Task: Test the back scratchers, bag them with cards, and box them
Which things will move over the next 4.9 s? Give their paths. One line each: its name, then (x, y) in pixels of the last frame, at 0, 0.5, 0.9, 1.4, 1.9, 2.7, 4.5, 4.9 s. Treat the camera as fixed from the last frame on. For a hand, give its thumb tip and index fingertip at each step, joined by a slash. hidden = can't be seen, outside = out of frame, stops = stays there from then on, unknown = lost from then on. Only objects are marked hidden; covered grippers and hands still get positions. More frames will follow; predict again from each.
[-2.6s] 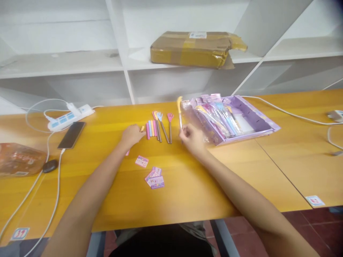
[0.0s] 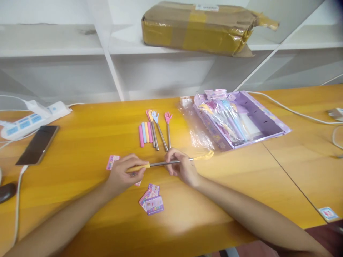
yellow telescopic back scratcher: (177, 161) (176, 163) (174, 169) (172, 165) (169, 169) (167, 173) (230, 178) (228, 183)
yellow handle grip: (138, 168) (142, 172) (147, 176) (143, 171) (140, 174) (143, 177) (106, 155) (100, 159)
left hand: (144, 166)/(148, 164) (146, 171)/(151, 169) (151, 175)/(156, 173) (148, 170)/(151, 169) (147, 172)/(149, 172) (149, 175)/(151, 176) (113, 149)/(105, 160) (97, 145)/(103, 161)
right hand: (173, 151)/(169, 162) (171, 154)/(168, 165) (166, 159)/(162, 172) (199, 151)/(181, 161) (195, 154)/(179, 168) (188, 157)/(175, 171) outside outside

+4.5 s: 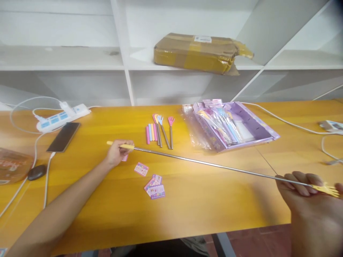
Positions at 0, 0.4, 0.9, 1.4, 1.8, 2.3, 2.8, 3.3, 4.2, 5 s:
yellow telescopic back scratcher: (220, 166) (217, 169) (209, 162) (181, 150) (155, 164) (150, 153) (147, 150) (151, 148) (212, 154) (181, 146)
yellow handle grip: (121, 145) (118, 146) (119, 139) (125, 141) (134, 159) (126, 151) (125, 151) (130, 152) (116, 137) (110, 141)
left hand: (127, 141)/(120, 149) (117, 135)/(119, 149) (112, 131)/(121, 138) (122, 133)/(124, 142) (135, 148)/(134, 157) (126, 147)/(132, 153) (130, 144)/(127, 157) (133, 147)/(132, 158) (116, 131)/(113, 144) (110, 133)/(111, 148)
right hand: (336, 183)/(334, 194) (335, 182)/(336, 194) (333, 187)/(306, 182) (251, 147)/(245, 160) (180, 157)/(161, 159) (172, 145)/(159, 154) (165, 141)/(166, 155) (173, 138)/(171, 155) unknown

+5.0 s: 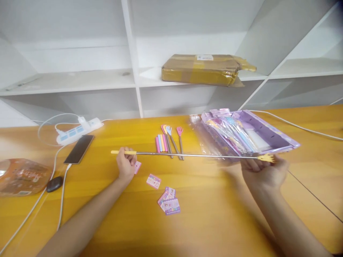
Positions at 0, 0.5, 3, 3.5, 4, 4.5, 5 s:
yellow telescopic back scratcher: (194, 156) (161, 166) (240, 178) (206, 161) (181, 165) (174, 163) (176, 163)
yellow handle grip: (124, 152) (140, 169) (136, 158) (145, 159) (162, 166) (158, 164) (160, 164)
left hand: (124, 144)/(125, 158) (142, 157)/(142, 173) (127, 147)/(126, 161) (137, 150)/(132, 164) (148, 158)/(146, 170) stops
right hand: (266, 155)/(272, 164) (192, 152)/(188, 169) unknown

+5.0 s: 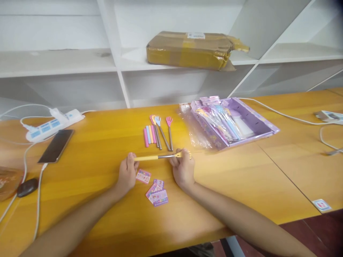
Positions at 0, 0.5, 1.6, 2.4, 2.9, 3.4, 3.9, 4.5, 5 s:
yellow telescopic back scratcher: (163, 156) (165, 153) (146, 135) (165, 135) (178, 135) (152, 147) (153, 147) (151, 149) (147, 150)
yellow handle grip: (146, 158) (149, 158) (142, 147) (156, 150) (166, 153) hidden hidden hidden hidden
clear plastic bag: hidden hidden (192, 130) (171, 155) (128, 156) (125, 157) (122, 155) (125, 154) (119, 150)
left hand: (133, 151)/(134, 163) (137, 156)/(136, 168) (142, 153)/(142, 145) unknown
right hand: (183, 145)/(179, 154) (186, 138)/(183, 152) (195, 132)/(192, 132) (158, 148)/(158, 144) (174, 137)/(167, 147) (156, 150)/(153, 152) (155, 149)/(159, 151) (153, 150)/(157, 153) (150, 153)/(154, 154)

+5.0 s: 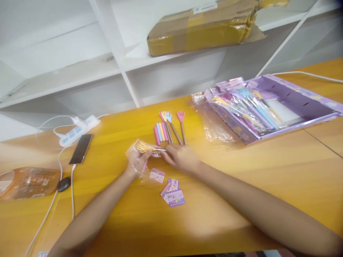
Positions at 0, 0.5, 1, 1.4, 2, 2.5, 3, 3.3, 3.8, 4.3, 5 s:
yellow telescopic back scratcher: (159, 149) (144, 148) (140, 146) (133, 146) (133, 142) (135, 139) (137, 137) (138, 135) (143, 136) (141, 136) (139, 139)
yellow handle grip: hidden (156, 150) (155, 147) (151, 149) (150, 152) (150, 152) (148, 149) (150, 149) (153, 152) stops
clear plastic bag: (130, 151) (123, 149) (118, 143) (120, 142) (125, 137) (130, 135) (133, 134) (135, 132) (140, 132) (138, 133) (134, 135)
right hand: (162, 152)/(167, 152) (163, 151)/(168, 154) (167, 152)/(165, 150) (162, 153)/(160, 153) (159, 160)/(164, 159) (160, 157)/(164, 158) (161, 160)/(157, 158) (159, 164)/(159, 163) (159, 164)/(163, 162) (160, 161)/(165, 162) (160, 154)/(162, 150)

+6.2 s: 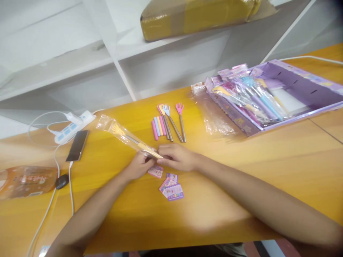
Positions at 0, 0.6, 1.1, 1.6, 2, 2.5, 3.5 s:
yellow telescopic back scratcher: (136, 141) (134, 135) (133, 139) (132, 135) (137, 139) (135, 139) (159, 149)
yellow handle grip: (150, 151) (149, 149) (150, 150) (149, 150) (144, 154) (137, 154) (150, 163)
clear plastic bag: (129, 137) (130, 132) (128, 135) (127, 130) (135, 135) (134, 136) (161, 145)
pink printed card: (155, 171) (155, 171) (155, 171) (155, 171) (155, 171) (159, 167) (182, 113)
left hand: (158, 158)/(160, 162) (158, 158)/(156, 163) (158, 155)/(152, 166) (156, 155)/(153, 158) (140, 139)/(141, 139) (137, 139)/(138, 141) (158, 161)/(163, 155)
right hand: (158, 163)/(165, 164) (157, 159)/(163, 164) (158, 152)/(166, 159) (157, 155)/(162, 161) (154, 174)/(157, 165) (155, 171)/(161, 162) (181, 119)/(184, 120)

